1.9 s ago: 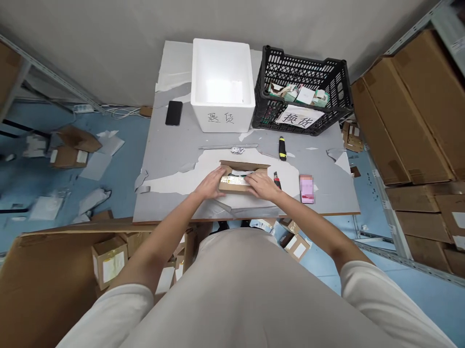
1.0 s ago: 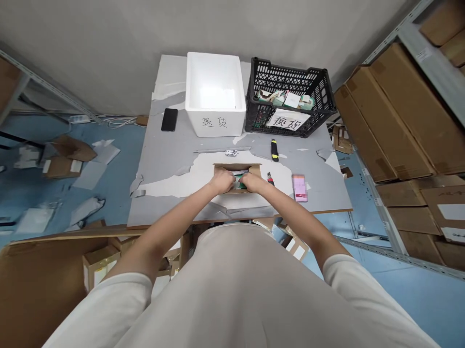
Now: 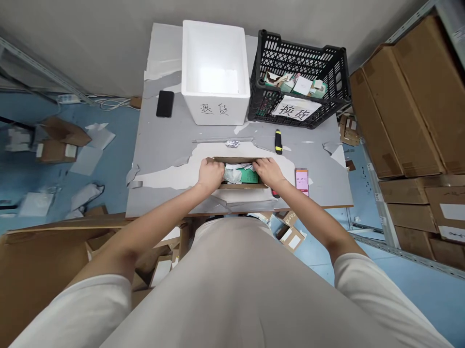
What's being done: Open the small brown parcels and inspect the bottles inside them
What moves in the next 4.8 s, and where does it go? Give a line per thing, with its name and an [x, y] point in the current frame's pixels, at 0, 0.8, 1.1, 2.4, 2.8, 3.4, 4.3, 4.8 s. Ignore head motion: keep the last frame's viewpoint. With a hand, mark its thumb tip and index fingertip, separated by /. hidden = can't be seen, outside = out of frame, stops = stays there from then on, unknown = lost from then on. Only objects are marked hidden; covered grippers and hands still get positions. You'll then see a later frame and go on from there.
small brown cardboard parcel: [240, 174] [238, 172] [238, 172] [238, 172] [238, 172] [238, 175] [227, 154] [237, 145]
crumpled white packing paper: [233, 175] [237, 175] [234, 169] hidden [169, 182] stops
green product box: [247, 176] [247, 176] [247, 176] [230, 175] [227, 177] [224, 175] [239, 138] [253, 179]
cream bottle with steel lid: hidden hidden hidden hidden hidden hidden [240, 136] [254, 178]
left hand: [224, 180]/[220, 170] [233, 174]/[237, 174] [230, 169]/[234, 168] unknown
right hand: [259, 171]/[254, 167] [249, 174]/[241, 172] unknown

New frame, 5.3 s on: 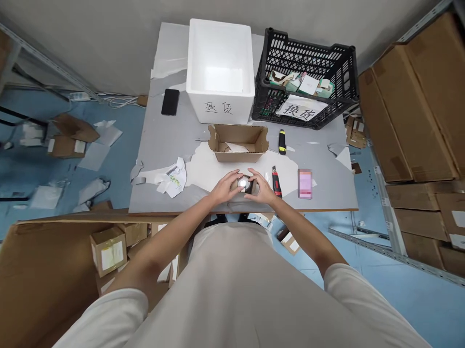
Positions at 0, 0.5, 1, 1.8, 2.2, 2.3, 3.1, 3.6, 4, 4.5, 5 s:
green product box: [245, 186] [246, 188] [242, 186] [249, 191] [260, 194] [260, 194] [260, 194] [260, 194] [260, 194] [260, 194] [239, 188]
cream bottle with steel lid: [244, 183] [247, 186] [243, 183] [258, 169] [242, 153] [241, 154] [253, 167] [255, 166] [254, 166] [266, 154] [258, 179]
left hand: [242, 189]/[243, 175] [246, 199]/[245, 178] [246, 197]/[242, 173] [250, 211]/[237, 169] [233, 194]/[239, 171] [230, 194]/[242, 174] [234, 193]/[248, 186] [251, 202]/[237, 183] [233, 192]/[243, 186] [236, 201]/[230, 177] [248, 196]/[245, 175]
right hand: [244, 196]/[248, 183] [256, 190]/[250, 184] [247, 186]/[245, 186] [273, 154]/[273, 136] [256, 109]/[254, 107] [253, 116]/[254, 110] [271, 136]/[267, 126] [266, 137]/[267, 128] [265, 138]/[262, 125] [277, 145]/[281, 125] [266, 190]/[271, 173]

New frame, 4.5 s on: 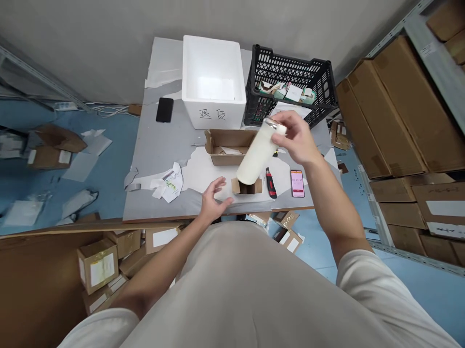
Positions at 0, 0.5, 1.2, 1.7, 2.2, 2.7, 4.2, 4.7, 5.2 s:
small brown cardboard parcel: [230, 147] [230, 147] [230, 147] [230, 147] [230, 147] [230, 147] [230, 147] [235, 153] [236, 176]
green product box: [247, 188] [237, 187] [241, 189] [248, 189] [245, 191] [248, 176] [322, 96] stops
cream bottle with steel lid: [260, 152] [253, 176] [245, 187] [248, 187] hidden hidden hidden hidden hidden
left hand: [235, 198]/[227, 177] [245, 196]/[241, 175] [243, 199]/[243, 178] [243, 198]/[231, 176] [241, 196]/[244, 189] [229, 180]/[231, 172] [220, 166]/[203, 146] [217, 165]/[214, 160] [211, 189]/[211, 186]
right hand: [270, 143]/[271, 126] [261, 186]/[265, 170] [248, 199]/[246, 190] [256, 192]/[262, 180] [244, 203]/[244, 188] [253, 183]/[253, 173] [318, 99]/[337, 90] [253, 164]/[252, 160] [262, 183]/[257, 181]

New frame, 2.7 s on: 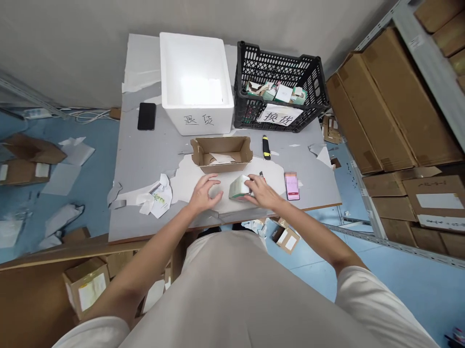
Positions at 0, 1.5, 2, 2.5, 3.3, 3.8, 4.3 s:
small brown cardboard parcel: [222, 154] [222, 154] [225, 161] [228, 185] [230, 188] [225, 190] [224, 190]
green product box: [240, 188] [313, 96] stops
left hand: [220, 194]/[221, 185] [209, 177]/[189, 158] [207, 176]/[203, 169] [202, 201]/[203, 197] [210, 189]/[205, 188] [206, 181]/[202, 185] [222, 203]/[224, 199]
right hand: [245, 196]/[244, 184] [309, 99]/[328, 89] [245, 171]/[244, 167] [255, 190]/[251, 187] [253, 185]/[256, 189] [242, 178]/[247, 183] [257, 182]/[257, 184]

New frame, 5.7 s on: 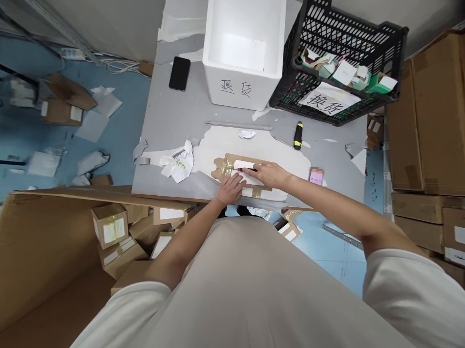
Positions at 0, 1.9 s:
red and black utility knife: [249, 170] [301, 179]
right hand: [258, 175]/[242, 170] [268, 175]/[273, 166]

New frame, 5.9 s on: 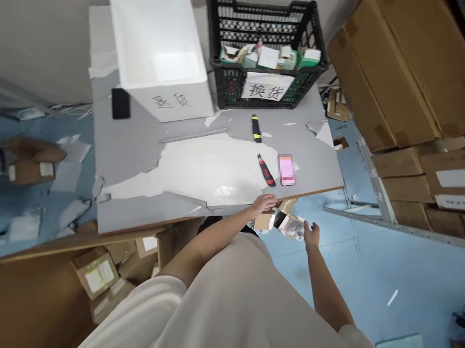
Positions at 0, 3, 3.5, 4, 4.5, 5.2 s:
red and black utility knife: [266, 171] [266, 171] [266, 171] [262, 168] [228, 151] [209, 170]
small brown cardboard parcel: [291, 227] [217, 176] [216, 172] stops
left hand: [276, 200]/[277, 200] [202, 187]/[187, 175] [199, 182]/[188, 175] [196, 184]/[181, 172] [199, 195]/[209, 186] [199, 193]/[209, 185]
right hand: [305, 222]/[311, 221] [231, 183]/[238, 160] [227, 181]/[234, 164] [258, 179]/[265, 172] [232, 164]/[225, 147] [217, 172]/[197, 170]

